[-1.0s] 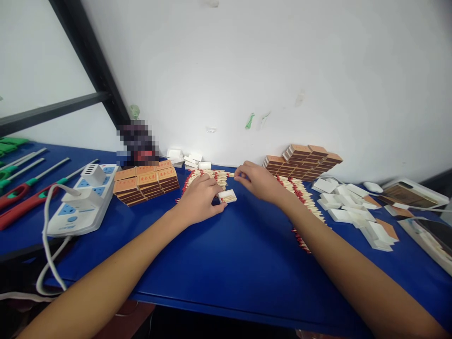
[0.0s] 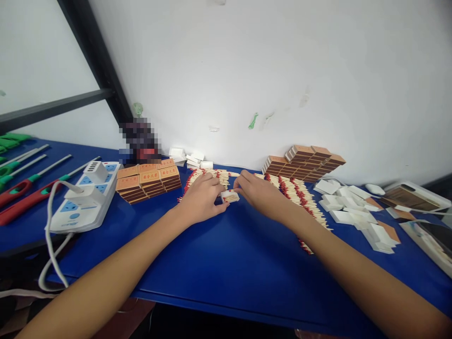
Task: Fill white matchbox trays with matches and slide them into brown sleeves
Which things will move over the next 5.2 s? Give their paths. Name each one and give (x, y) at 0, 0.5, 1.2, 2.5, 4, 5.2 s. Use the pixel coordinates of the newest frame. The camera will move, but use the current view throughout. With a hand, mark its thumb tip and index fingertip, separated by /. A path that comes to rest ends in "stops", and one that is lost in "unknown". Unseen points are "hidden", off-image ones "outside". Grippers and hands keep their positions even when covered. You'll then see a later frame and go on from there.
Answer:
white matchbox tray: (230, 196) (229, 197) (231, 196) (237, 209) stops
few red-tipped matches: hidden hidden (234, 175) (253, 205) (251, 203) (242, 197)
left hand: (228, 204)/(223, 197) (228, 203)/(223, 198) (228, 204)/(226, 193) (234, 216)/(232, 208) stops
right hand: (237, 188)/(236, 190) (238, 195)/(232, 198) (238, 175)/(236, 177) (259, 202)/(259, 205) (253, 201)/(254, 205) (243, 196)/(240, 197)

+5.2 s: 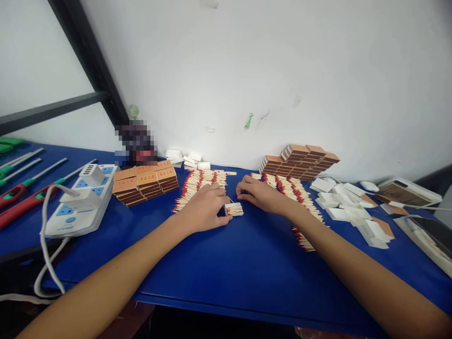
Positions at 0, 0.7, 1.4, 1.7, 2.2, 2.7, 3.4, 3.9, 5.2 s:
red-tipped match: (232, 173) (232, 173) (231, 174) (231, 174) (239, 184) (243, 191) (235, 202) hidden hidden
right hand: (240, 196)/(238, 197) (238, 201)/(239, 204) (233, 176)/(232, 176) (233, 175)/(231, 175) (240, 182)/(242, 184) (247, 190)/(249, 193) (238, 201)/(240, 205) (244, 187)/(245, 189) (236, 175)/(236, 177)

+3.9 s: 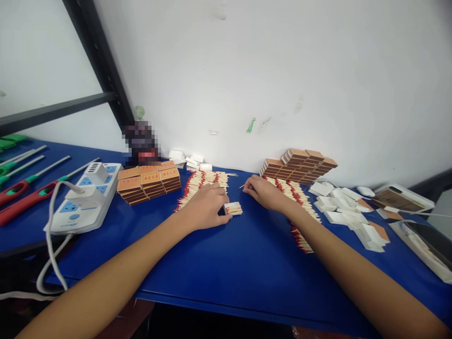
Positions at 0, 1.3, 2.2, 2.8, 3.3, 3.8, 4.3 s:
red-tipped match: (232, 174) (232, 174) (230, 174) (245, 191) (250, 204) (249, 205) (238, 207)
right hand: (244, 189)/(245, 191) (237, 177)/(237, 179) (235, 173)/(234, 173) (250, 189)/(251, 193) (257, 203)/(256, 205) (255, 204)/(255, 207) (243, 206)/(241, 209)

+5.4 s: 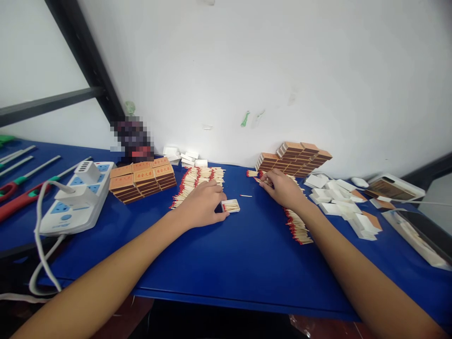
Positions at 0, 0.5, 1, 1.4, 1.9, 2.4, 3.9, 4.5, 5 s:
red-tipped match: (246, 196) (246, 196) (245, 196) (242, 196) (234, 205) (235, 207) hidden hidden hidden
red-tipped match: hidden hidden hidden hidden hidden hidden (256, 182) (256, 182) (245, 191)
right hand: (261, 182)/(262, 184) (262, 180)/(262, 183) (247, 194)/(248, 195) (246, 195)/(247, 199) (238, 205)/(238, 206) (239, 206)/(240, 208) (262, 184)/(262, 186) (259, 182)/(260, 186) (248, 190)/(250, 193)

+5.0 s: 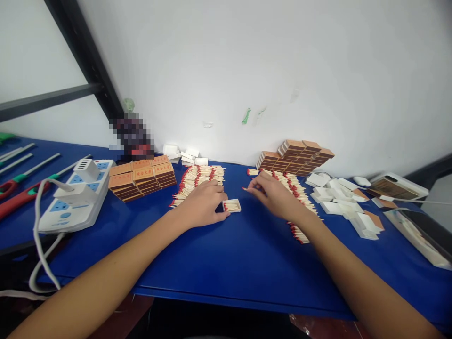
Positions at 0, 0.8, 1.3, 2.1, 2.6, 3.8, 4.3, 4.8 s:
red-tipped match: hidden (257, 184) (256, 184) (257, 186) (257, 186) (236, 201) hidden hidden
right hand: (249, 188)/(250, 191) (256, 181)/(256, 183) (255, 182)/(257, 186) (263, 180)/(264, 184) (261, 181)/(263, 185) (240, 197)/(239, 199) (263, 181)/(263, 182) (255, 184)/(257, 187)

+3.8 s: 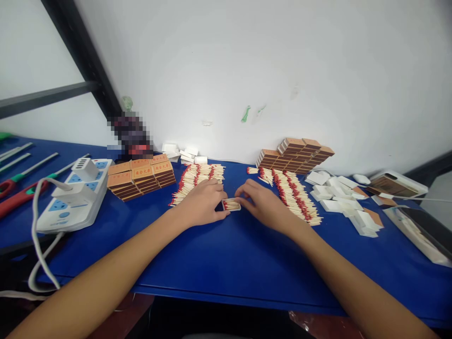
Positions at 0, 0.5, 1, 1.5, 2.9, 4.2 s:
red-tipped match: hidden (261, 179) (255, 183) (234, 201) hidden hidden
right hand: (239, 195)/(239, 197) (262, 179)/(262, 181) (255, 182)/(256, 186) (237, 198)/(237, 200) (250, 189)/(251, 190) (267, 181)/(266, 182)

